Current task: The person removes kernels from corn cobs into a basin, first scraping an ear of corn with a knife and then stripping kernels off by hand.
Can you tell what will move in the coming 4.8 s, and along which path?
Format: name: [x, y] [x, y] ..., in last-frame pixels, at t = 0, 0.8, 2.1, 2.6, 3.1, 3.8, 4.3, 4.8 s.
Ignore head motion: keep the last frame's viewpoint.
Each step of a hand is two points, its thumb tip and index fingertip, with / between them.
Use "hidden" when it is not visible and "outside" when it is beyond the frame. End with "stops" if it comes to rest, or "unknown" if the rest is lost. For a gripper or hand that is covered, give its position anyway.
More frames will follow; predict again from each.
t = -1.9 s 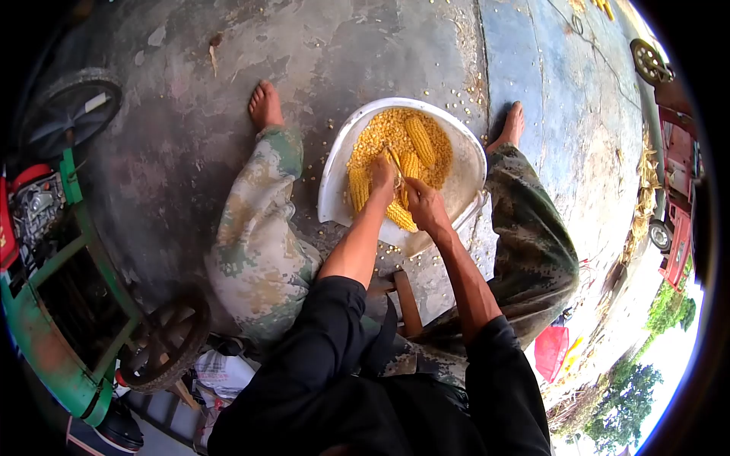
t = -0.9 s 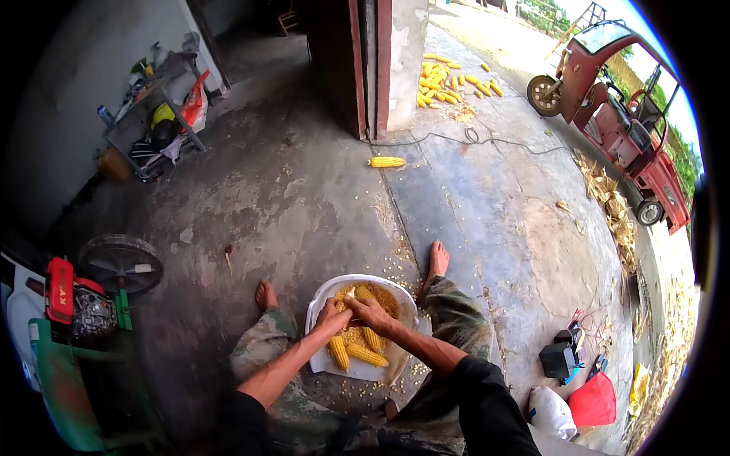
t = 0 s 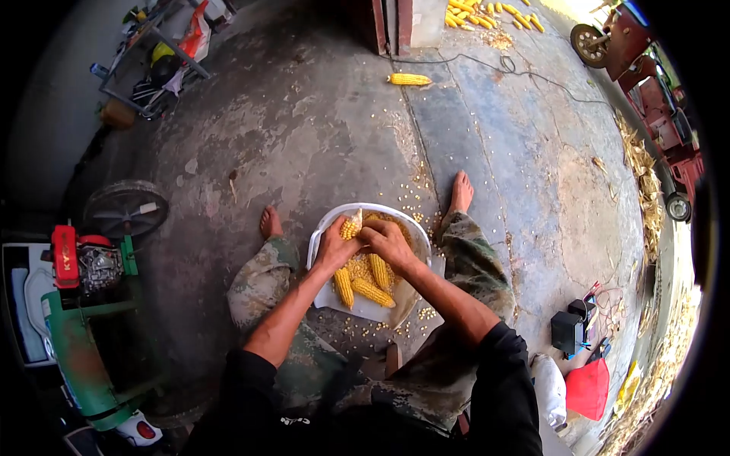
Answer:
left hand: [366, 236]/[356, 225] [357, 233]/[359, 216] [350, 225]/[361, 219] [355, 230]/[354, 219] [352, 229]/[355, 216] [349, 224]/[359, 220] [328, 210]/[342, 215] [333, 206]/[344, 211]
right hand: [364, 232]/[357, 234] [349, 215]/[347, 216] [355, 214]/[350, 220] [359, 217]/[347, 216] [353, 219]/[351, 219] [357, 222]/[351, 218] [354, 216]/[354, 222] [342, 228]/[348, 240]

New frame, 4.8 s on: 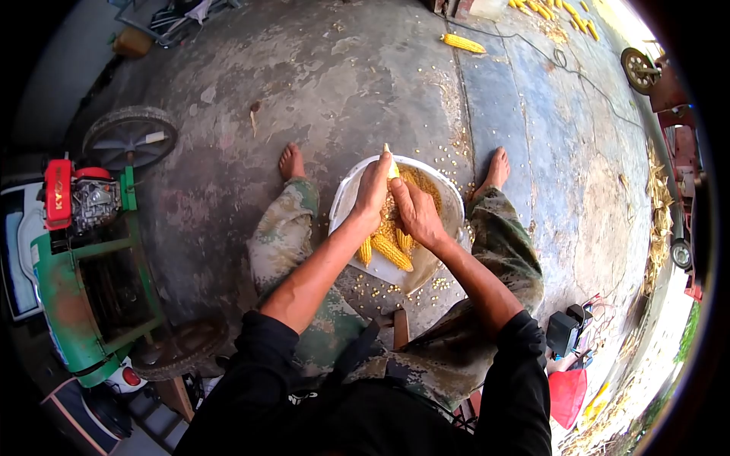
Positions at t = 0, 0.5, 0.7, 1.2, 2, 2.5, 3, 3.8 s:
partly shelled ear of corn: [390, 174] [392, 181] [393, 177] [393, 180] [391, 185] [395, 182] [397, 184] [380, 187]
left hand: [387, 155]/[394, 163] [381, 154]/[397, 160] [381, 152]/[400, 159] [382, 154]/[399, 160] [384, 165]/[396, 173] [385, 167]/[398, 173] [389, 169]/[401, 175] [371, 161]/[384, 175]
right hand: [397, 181]/[395, 196] [403, 179]/[398, 199] [409, 175]/[398, 196] [406, 177]/[396, 193] [394, 192]/[392, 192] [401, 183]/[393, 207] [404, 179]/[401, 199] [410, 184]/[407, 183]

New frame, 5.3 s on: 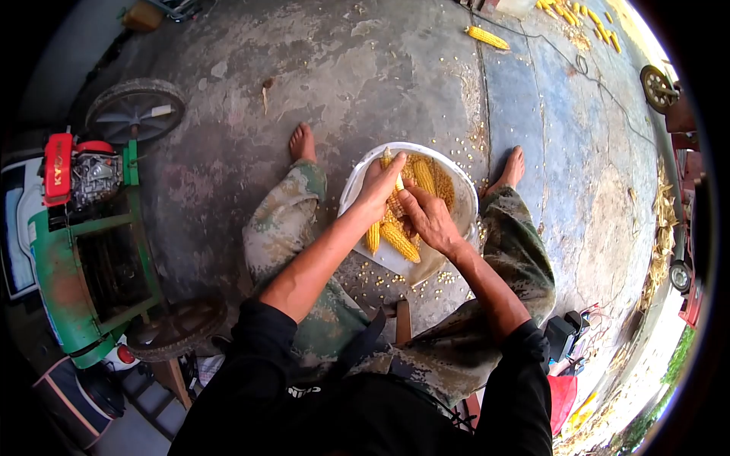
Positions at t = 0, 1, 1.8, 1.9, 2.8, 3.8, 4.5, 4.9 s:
partly shelled ear of corn: [394, 177] [395, 183] [402, 185] [403, 185] [411, 195] [414, 195] [395, 181] [395, 179]
left hand: [403, 155]/[404, 158] [397, 149]/[401, 161] [395, 152]/[403, 158] [398, 153]/[404, 160] [411, 162]/[418, 166] [411, 165]/[420, 171] [387, 154]/[402, 166] [391, 154]/[401, 162]
right hand: [404, 194]/[403, 187] [412, 187]/[401, 185] [412, 182]/[404, 198] [413, 183]/[406, 197] [427, 172]/[414, 193] [432, 176]/[423, 186] [424, 196]/[427, 191] [412, 202]/[413, 194]

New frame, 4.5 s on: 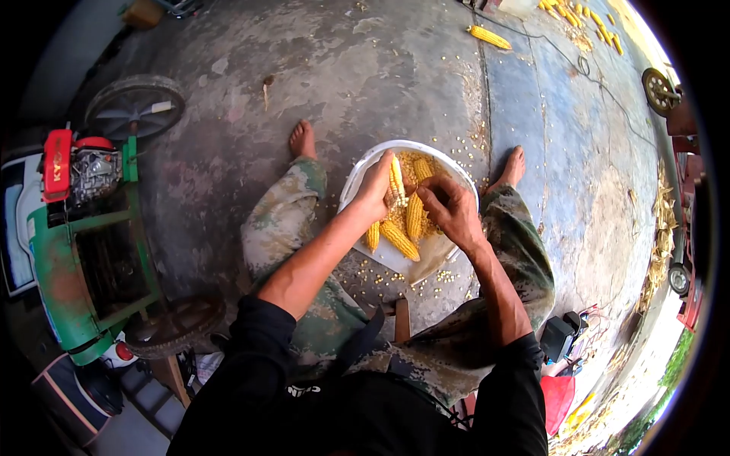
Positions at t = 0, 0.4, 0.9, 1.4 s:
left hand: [388, 151]/[403, 164] [392, 152]/[402, 159] [389, 147]/[395, 158] [403, 149]/[398, 153]
right hand: [425, 194]/[427, 190] [413, 200]/[414, 192] [407, 195]/[406, 183] [404, 193]/[401, 197]

